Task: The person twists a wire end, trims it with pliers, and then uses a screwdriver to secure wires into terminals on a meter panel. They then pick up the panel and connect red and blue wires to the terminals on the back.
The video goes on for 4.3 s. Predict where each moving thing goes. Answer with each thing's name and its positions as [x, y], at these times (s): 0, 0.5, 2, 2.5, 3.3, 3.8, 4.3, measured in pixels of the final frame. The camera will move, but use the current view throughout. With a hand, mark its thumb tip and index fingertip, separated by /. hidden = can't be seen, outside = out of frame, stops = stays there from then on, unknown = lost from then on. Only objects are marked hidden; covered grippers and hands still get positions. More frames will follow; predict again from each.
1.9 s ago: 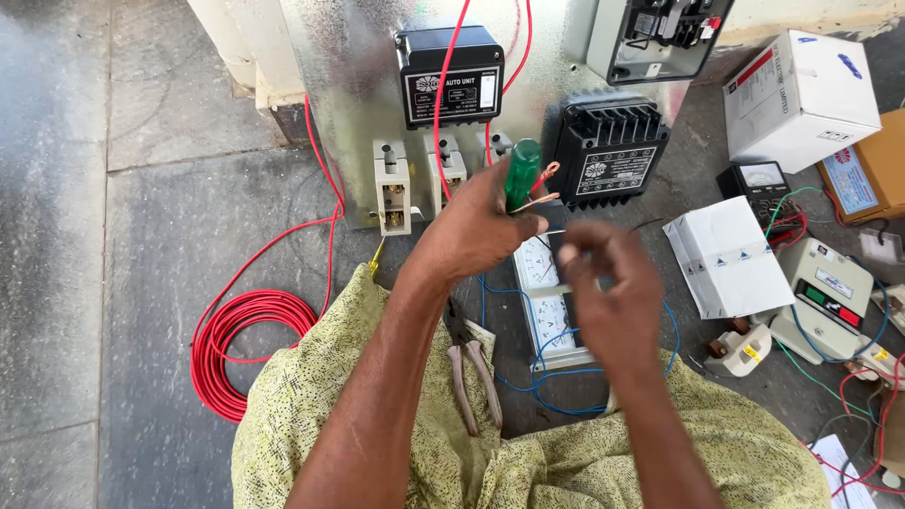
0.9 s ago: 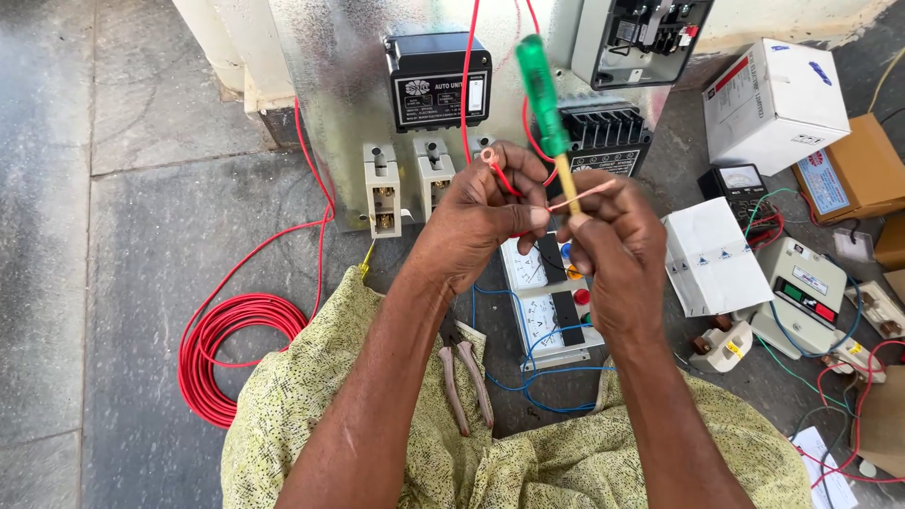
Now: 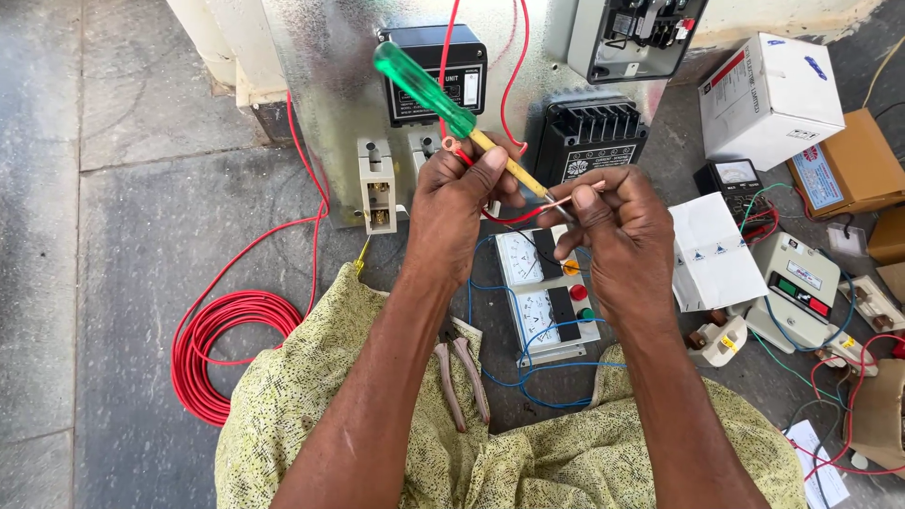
green-handled screwdriver: [474, 134] [493, 137] [416, 182] [414, 243] [429, 251] [438, 244] [578, 179]
short red wire: [443, 78] [449, 80] [461, 82] [462, 81] [462, 86] [450, 87] [448, 86]
short red wire: [519, 64] [514, 59] [525, 65] [529, 70] [540, 80] [541, 80] [555, 87]
left hand: [498, 151]/[513, 154] [504, 150]/[496, 170] [559, 226]/[549, 198] [552, 196]/[540, 190] [559, 208]/[564, 198] [565, 207]/[554, 202] [556, 195]/[558, 195]
right hand: [582, 187]/[575, 189] [607, 165]/[607, 170] [596, 172]/[592, 171] [580, 203]/[573, 212] [581, 204]/[572, 208] [586, 198]/[572, 204] [585, 200]/[584, 189]

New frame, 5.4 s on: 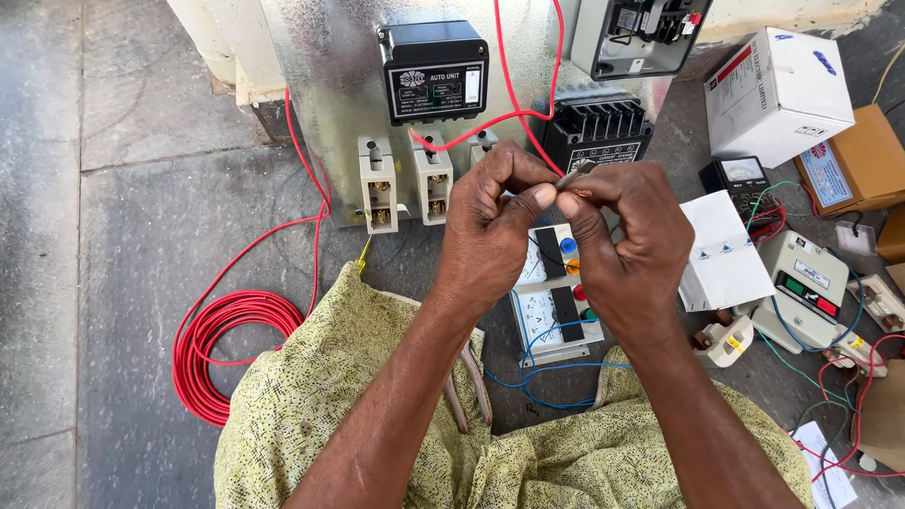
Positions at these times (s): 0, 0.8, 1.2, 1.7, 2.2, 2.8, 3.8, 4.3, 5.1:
green-handled screwdriver: [574, 174] [563, 181] [559, 182] [566, 191] [408, 251] [411, 260] [405, 274] [400, 273] [491, 280]
short red wire: [509, 85] [490, 86] [484, 88] [486, 92] [505, 98] [493, 102] [501, 106] [498, 110] [514, 101]
left hand: [557, 190]/[551, 195] [549, 191]/[542, 197] [548, 188]/[543, 192] [549, 197]/[541, 205] [538, 204]/[524, 210] [536, 198]/[524, 203] [534, 202]/[522, 211] [531, 200]/[517, 212] [521, 191]/[528, 165]
right hand: [557, 198]/[573, 190] [588, 186]/[551, 202] [580, 194]/[565, 206] [567, 208]/[552, 205] [546, 227]/[553, 213] [543, 210]/[538, 195] [542, 219]/[542, 206] [537, 227]/[536, 213] [551, 197]/[549, 184]

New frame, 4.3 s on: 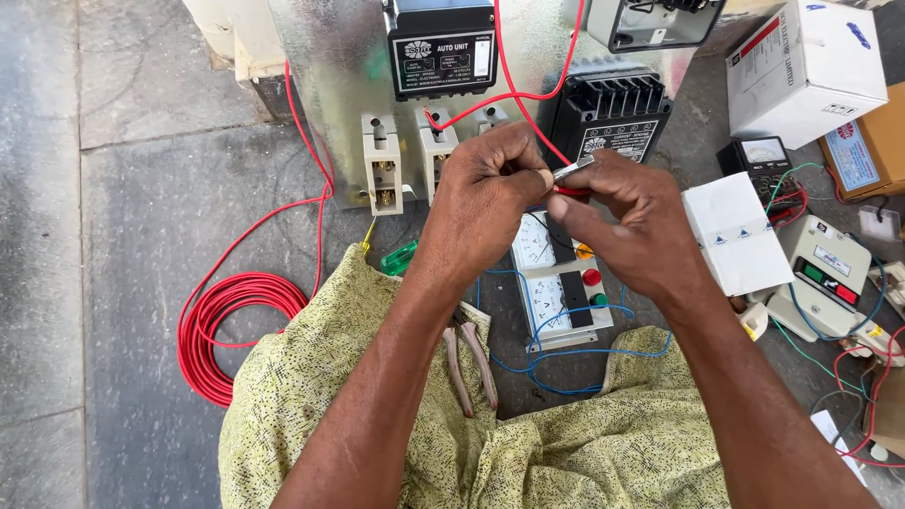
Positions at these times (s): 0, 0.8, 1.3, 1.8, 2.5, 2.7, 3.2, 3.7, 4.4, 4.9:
green-handled screwdriver: [404, 257] [499, 264] [592, 215] [528, 93] [524, 102] [516, 124] [526, 122] [555, 100] [688, 52] [585, 125]
short red wire: [509, 82] [527, 73] [517, 72] [505, 72] [504, 79] [502, 79] [509, 81] [506, 59] [657, 84] [528, 46]
left hand: [543, 180]/[528, 193] [533, 171]/[540, 143] [557, 199]/[577, 159] [545, 149]/[525, 179] [546, 154]/[526, 189] [535, 164]/[499, 159] [537, 170]/[527, 158] [593, 187]/[584, 119] [636, 60]/[682, 5] [553, 157]/[564, 130]
right hand: [549, 209]/[547, 194] [564, 177]/[562, 163] [580, 175]/[575, 165] [555, 214]/[547, 200] [540, 223]/[533, 209] [559, 220]/[534, 204] [536, 234]/[539, 217] [609, 184]/[602, 171] [753, 135]/[729, 115] [612, 124]/[623, 123]

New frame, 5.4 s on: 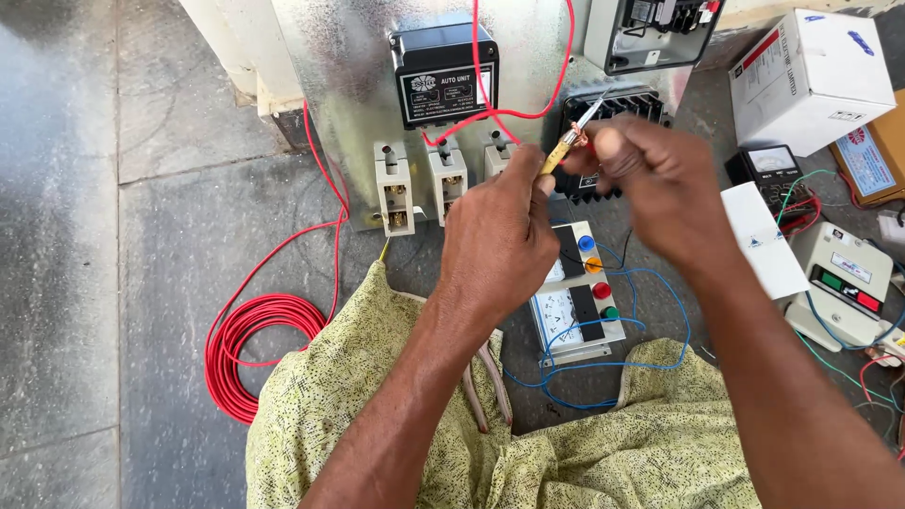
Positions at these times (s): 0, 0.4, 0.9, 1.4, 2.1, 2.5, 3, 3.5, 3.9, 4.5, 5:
green-handled screwdriver: [554, 158] [550, 163] [543, 165] [510, 167] [472, 164] [465, 167] [455, 212] [482, 165] [488, 170] [489, 162] [480, 233]
pink-handled pliers: [479, 366] [479, 366] [479, 366] [479, 366] [482, 350] [527, 313] [541, 303] [529, 285] [534, 285] [522, 268] [518, 255]
short red wire: [484, 93] [482, 94] [489, 95] [449, 108] [419, 93] [424, 84] [436, 85] [434, 90] [434, 96] [442, 88] [453, 91]
left hand: [543, 185]/[536, 164] [539, 186]/[537, 169] [532, 187]/[531, 172] [506, 181]/[498, 170] [460, 179]/[464, 218] [456, 169]/[454, 226] [462, 166]/[465, 224] [468, 173]/[471, 226] [476, 180]/[471, 228] [481, 169]/[481, 235] [477, 172]/[492, 242]
right hand: [598, 139]/[574, 141] [605, 129]/[570, 169] [576, 148]/[563, 153] [482, 316]/[494, 298] [480, 315]/[486, 303] [513, 317]/[510, 279] [537, 336]/[519, 311] [551, 314]/[506, 280] [551, 329]/[518, 297] [512, 306]/[501, 287] [508, 289]/[507, 277]

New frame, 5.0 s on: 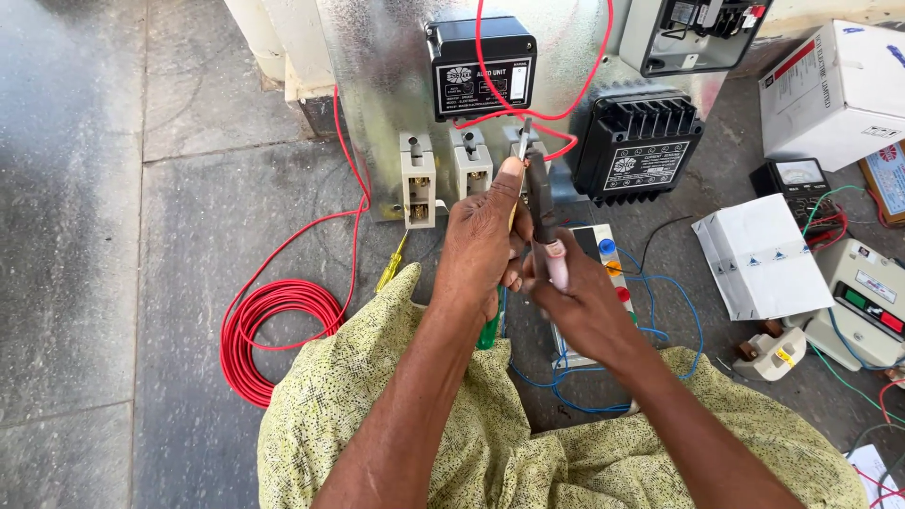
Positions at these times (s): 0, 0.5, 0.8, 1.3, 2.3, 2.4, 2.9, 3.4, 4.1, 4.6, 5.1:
green-handled screwdriver: [509, 226] [508, 234] [511, 233] [506, 232] [486, 242] [485, 241] [487, 241] [486, 233] [499, 241] [507, 242] [508, 241]
pink-handled pliers: [550, 247] [556, 251] [567, 241] [604, 226] [626, 254] [627, 253] [629, 252] [594, 267] [509, 310] [498, 337] [498, 337]
short red wire: [489, 85] [484, 87] [501, 83] [489, 84] [495, 98] [494, 98] [493, 99] [484, 88] [485, 77] [489, 67] [557, 71]
left hand: [510, 165]/[520, 236] [504, 161]/[524, 231] [507, 159]/[523, 235] [513, 164]/[512, 241] [517, 190]/[484, 258] [516, 189]/[483, 255] [518, 192]/[483, 255] [508, 173]/[490, 247] [508, 167]/[504, 244] [521, 174]/[510, 257] [523, 172]/[512, 253]
right hand: [532, 285]/[530, 273] [540, 295]/[533, 247] [558, 272]/[568, 220] [610, 264]/[601, 198] [664, 274]/[633, 293] [660, 269]/[616, 288] [655, 268]/[617, 283] [594, 287]/[569, 279] [497, 322]/[504, 332] [558, 197]/[558, 166] [552, 188]/[551, 174]

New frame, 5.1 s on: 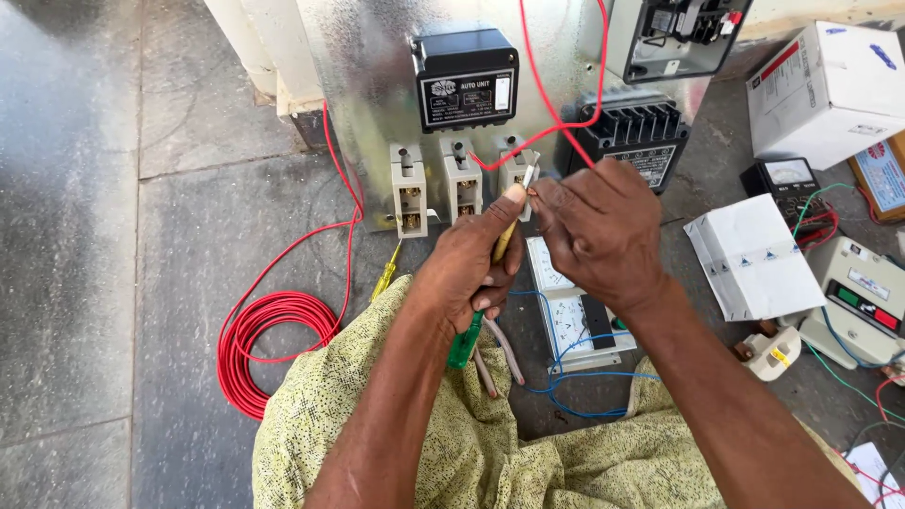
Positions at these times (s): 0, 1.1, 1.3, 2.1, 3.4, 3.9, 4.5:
green-handled screwdriver: [498, 254] [502, 254] [500, 256] hidden [487, 292] stops
short red wire: [542, 88] [473, 91] [487, 89] [498, 101] [593, 116] stops
white meter panel with indicator lights and blue leads: [574, 296] [574, 296] [574, 296] [574, 296] [588, 299] [589, 293] [618, 225]
left hand: [512, 185]/[504, 265] [519, 188]/[510, 264] [514, 201]/[514, 265] [494, 254]/[496, 243] [560, 245]/[574, 182] [569, 283]/[553, 283] [567, 246]/[569, 227]
right hand: [542, 200]/[540, 187] [540, 218]/[556, 173] [536, 212]/[527, 194] [563, 198]/[559, 178] [592, 297]/[632, 272] [607, 283]/[626, 265] [639, 234]/[619, 228]

